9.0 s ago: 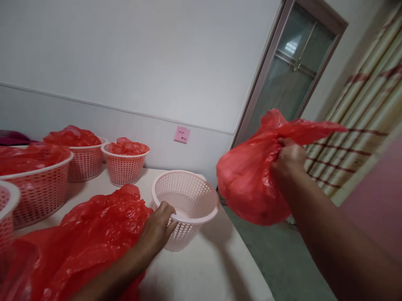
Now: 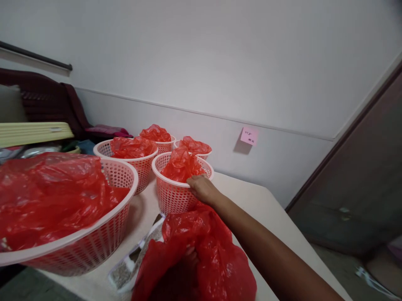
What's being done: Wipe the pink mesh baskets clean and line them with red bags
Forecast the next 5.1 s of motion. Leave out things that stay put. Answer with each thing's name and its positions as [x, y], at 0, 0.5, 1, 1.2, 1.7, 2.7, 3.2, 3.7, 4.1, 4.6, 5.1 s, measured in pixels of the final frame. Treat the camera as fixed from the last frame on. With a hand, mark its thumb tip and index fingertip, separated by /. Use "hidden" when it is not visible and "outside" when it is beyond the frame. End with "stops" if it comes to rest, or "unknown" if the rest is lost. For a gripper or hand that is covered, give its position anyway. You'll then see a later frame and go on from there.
large crumpled red plastic bag: hidden [191, 266] [200, 261] [194, 257] [194, 263] [195, 258] [199, 255] [198, 253] [196, 250] [194, 253] [195, 256]
right hand: [191, 187]/[190, 189] [214, 242]/[209, 227] outside/[210, 281] [212, 289]/[205, 263] [207, 265]/[206, 246] [209, 258]/[202, 246] [220, 254]/[215, 250] [209, 246]/[207, 230] [208, 249]/[205, 235] stops

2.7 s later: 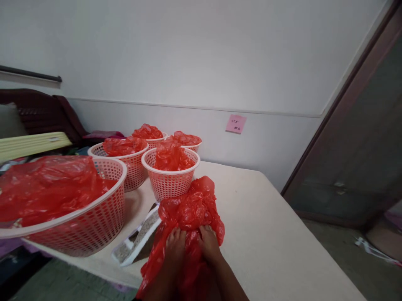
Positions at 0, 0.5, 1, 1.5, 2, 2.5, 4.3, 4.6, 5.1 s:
large crumpled red plastic bag: [187, 234] [189, 231] [189, 230] [188, 229] [186, 230] [186, 232] [189, 233] [191, 229] [193, 225]
left hand: [184, 242]/[187, 230] [181, 240]/[186, 234] [181, 240]/[187, 230] [184, 241]/[188, 228] [185, 245]/[189, 230] [180, 249]/[185, 232] [182, 262]/[185, 240] [196, 242]/[194, 245] [214, 222]/[205, 237]
right hand: [199, 233]/[194, 225] [206, 228]/[203, 226] [199, 224]/[197, 211] [199, 227]/[198, 216] [199, 228]/[198, 216] [199, 228]/[196, 215] [193, 237]/[189, 223] [191, 238]/[188, 229] [200, 227]/[194, 230]

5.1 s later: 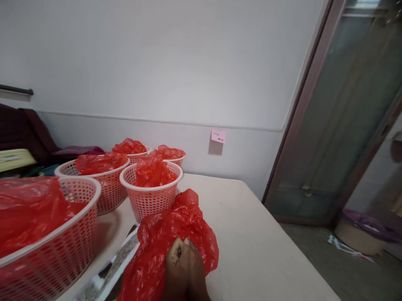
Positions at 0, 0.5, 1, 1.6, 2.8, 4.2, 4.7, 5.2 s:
left hand: [193, 239]/[185, 257] [186, 243]/[179, 260] [171, 238]/[165, 252] [165, 236]/[159, 251] unknown

